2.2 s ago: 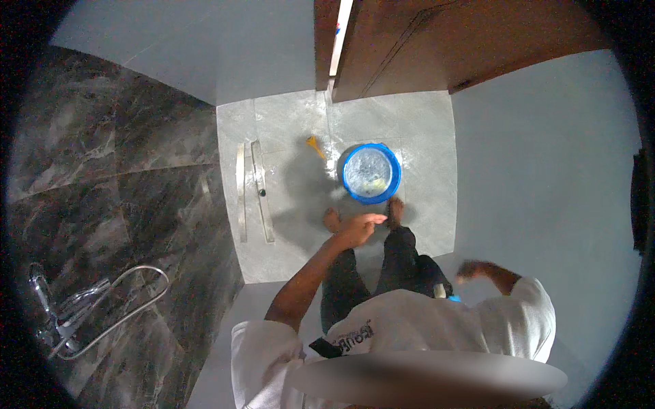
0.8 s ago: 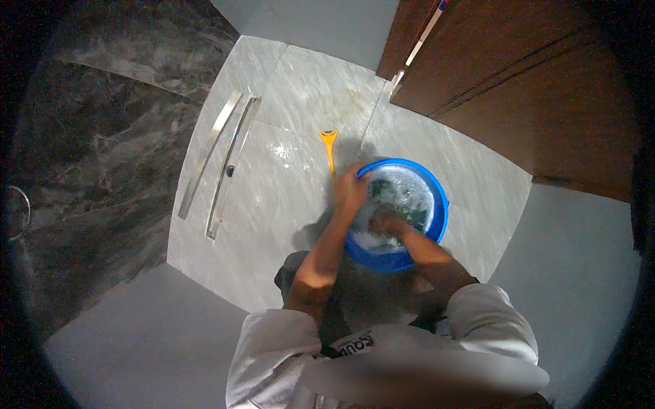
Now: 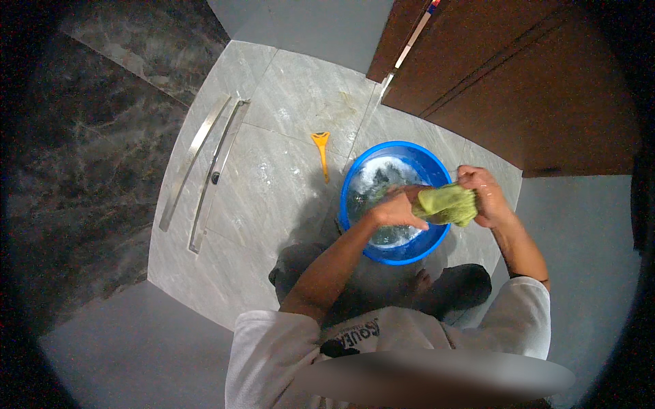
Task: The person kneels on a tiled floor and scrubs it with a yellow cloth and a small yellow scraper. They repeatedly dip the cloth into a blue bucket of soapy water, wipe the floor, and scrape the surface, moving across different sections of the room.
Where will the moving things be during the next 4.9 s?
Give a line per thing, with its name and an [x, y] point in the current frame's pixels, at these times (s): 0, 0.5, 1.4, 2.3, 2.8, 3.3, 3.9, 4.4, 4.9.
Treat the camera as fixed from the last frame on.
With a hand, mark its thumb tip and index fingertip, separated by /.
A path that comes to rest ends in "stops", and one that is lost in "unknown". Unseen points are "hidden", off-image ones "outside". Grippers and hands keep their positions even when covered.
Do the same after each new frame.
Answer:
yellow-green cloth: [446, 204] [407, 189] [390, 190] [499, 226] [478, 177] [506, 186] [495, 179] [488, 173] [477, 185]
left hand: [426, 229]/[433, 193] [425, 215]/[427, 169] [375, 160]/[386, 161] [435, 175]/[431, 167] [442, 159]/[440, 137] outside outside outside outside
right hand: [464, 180]/[464, 186] [429, 170]/[403, 182] [398, 168]/[394, 171] [499, 217]/[507, 222] [481, 175]/[483, 168] [506, 174]/[517, 178] [501, 177]/[505, 171] [486, 162]/[497, 158] [487, 184]/[488, 177]

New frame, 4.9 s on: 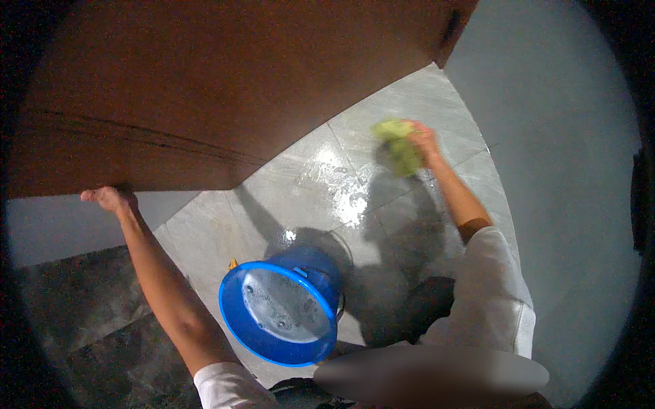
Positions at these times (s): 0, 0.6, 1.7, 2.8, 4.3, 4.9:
yellow-green cloth: [399, 145] [288, 194] [334, 189] [395, 180] [371, 202] [371, 202]
small yellow scraper: [232, 265] [232, 265] [232, 265] [232, 265] [324, 168] [413, 123]
left hand: [81, 192]/[92, 166] [79, 202]/[88, 172] [84, 202]/[95, 177] [92, 188]/[108, 171] [311, 218]/[289, 184] [269, 235]/[262, 227]
right hand: [406, 136]/[401, 124] [287, 200]/[278, 191] [327, 182]/[320, 174] [381, 183]/[374, 172] [321, 165]/[313, 165] [396, 123]/[401, 122]

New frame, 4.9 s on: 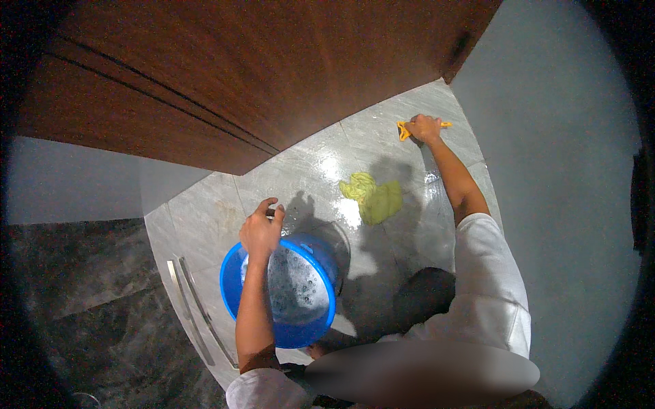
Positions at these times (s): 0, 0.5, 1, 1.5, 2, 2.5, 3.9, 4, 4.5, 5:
blue plastic bucket: [280, 290] [280, 290] [280, 290] [280, 290] [280, 290] [280, 290] [288, 296] [295, 295] [309, 289] [308, 287]
yellow-green cloth: [374, 196] [374, 196] [374, 196] [374, 196] [385, 174] [433, 128] [241, 224] [253, 213] [241, 245] [250, 227]
small yellow scraper: [420, 128] [401, 138] [401, 145] [434, 181] [370, 175] stops
left hand: [279, 209]/[273, 202] [280, 209]/[273, 203] [280, 209]/[274, 203] [279, 209]/[273, 204] [276, 211]/[271, 205] [279, 214]/[275, 210] [248, 249]/[246, 233] [274, 218]/[263, 203] [259, 257]/[253, 249] [270, 238]/[266, 228]
right hand: [403, 128]/[409, 129] [401, 143]/[404, 135] [397, 148]/[395, 137] [413, 186]/[417, 171] [404, 151]/[401, 151] [427, 115]/[442, 105] [295, 252]/[293, 214] [308, 249]/[307, 219] [327, 233]/[326, 224] [326, 230]/[323, 219]

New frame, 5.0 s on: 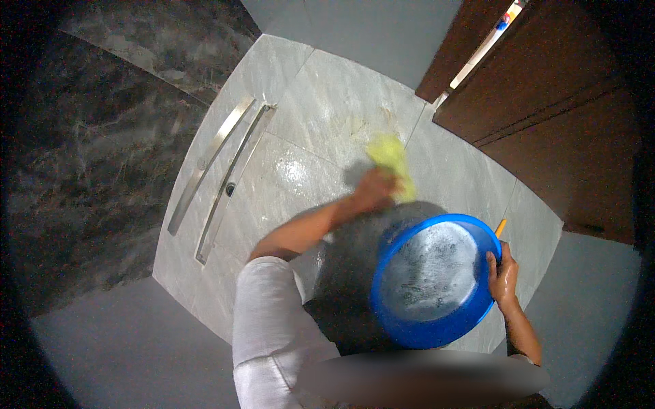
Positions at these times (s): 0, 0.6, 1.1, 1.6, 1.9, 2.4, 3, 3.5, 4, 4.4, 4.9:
yellow-green cloth: [390, 164] [299, 116] [391, 199] [245, 169] [235, 193] [327, 229] [356, 216] [359, 208] [311, 183] [358, 176] [522, 212]
left hand: [394, 190]/[397, 179] [311, 133]/[306, 117] [383, 228]/[393, 213] [252, 175]/[246, 165] [221, 187]/[217, 178] [340, 211]/[341, 206] [342, 225]/[342, 212] [367, 176]/[364, 182] [295, 167]/[325, 170] [376, 161]/[374, 149] [546, 193]/[537, 190]
right hand: [491, 253]/[495, 244] [490, 256]/[494, 248] [490, 252]/[492, 244] [496, 257]/[502, 244] [457, 259]/[458, 261] [428, 237]/[412, 237] [443, 255]/[437, 260] [376, 175]/[357, 177] [343, 151]/[319, 155] [407, 151]/[352, 153] [536, 187]/[529, 184]

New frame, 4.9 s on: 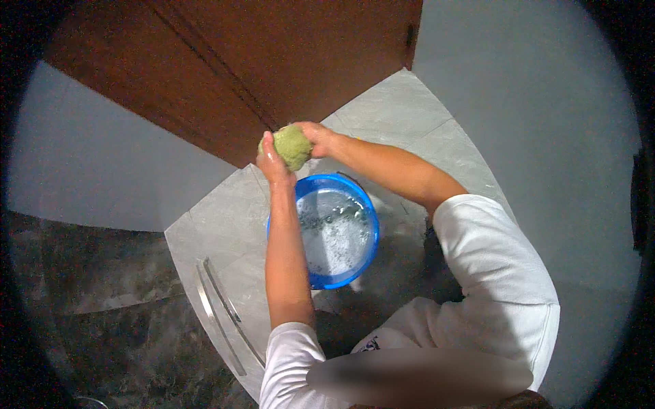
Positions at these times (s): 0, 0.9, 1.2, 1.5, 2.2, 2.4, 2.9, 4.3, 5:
yellow-green cloth: [290, 147] [395, 160] [419, 111] [445, 122] [410, 114] [414, 116] [413, 121] [410, 118] [402, 137]
small yellow scraper: [364, 149] [364, 149] [364, 149] [364, 149] [364, 149] [364, 149] [364, 149] [364, 149] [379, 108]
left hand: [266, 134]/[275, 133] [383, 146]/[388, 149] [417, 120]/[413, 118] [433, 136]/[426, 117] [386, 150]/[375, 134] [385, 148]/[376, 135] [383, 143]/[377, 135] [384, 149]/[376, 135] [375, 117]/[377, 108]
right hand: [284, 126]/[277, 135] [404, 145]/[409, 145] [438, 97]/[436, 102] [464, 104]/[464, 102] [396, 89]/[402, 79] [407, 103]/[414, 94] [404, 92]/[410, 88] [403, 83]/[406, 77] [412, 109]/[405, 121]

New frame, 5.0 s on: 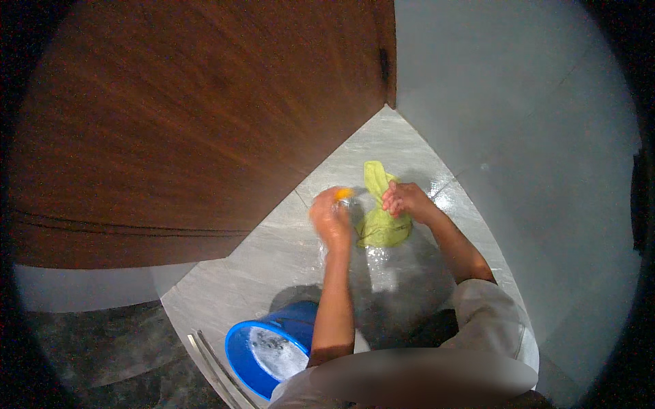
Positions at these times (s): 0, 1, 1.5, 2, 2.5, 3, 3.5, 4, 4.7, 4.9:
blue plastic bucket: [273, 348] [273, 348] [273, 348] [273, 348] [273, 348] [273, 348] [273, 348] [284, 361] stops
yellow-green cloth: [383, 210] [383, 210] [383, 210] [383, 210] [383, 210] [380, 209] [389, 140] [265, 262] [358, 198] [300, 259]
small yellow scraper: [342, 194] [401, 125] [399, 125] [395, 122] [408, 141] [322, 209] [216, 269] [209, 370] [223, 375] [226, 391]
left hand: [338, 206]/[340, 194] [405, 229]/[394, 205] unknown
right hand: [393, 183]/[385, 197] [411, 136]/[402, 120] [406, 130]/[398, 116] [408, 130]/[399, 116] [416, 148]/[410, 132] [378, 201]/[379, 186] [375, 144]/[385, 125] [259, 269]/[253, 264] [340, 223]/[348, 202] [296, 287]/[290, 268]

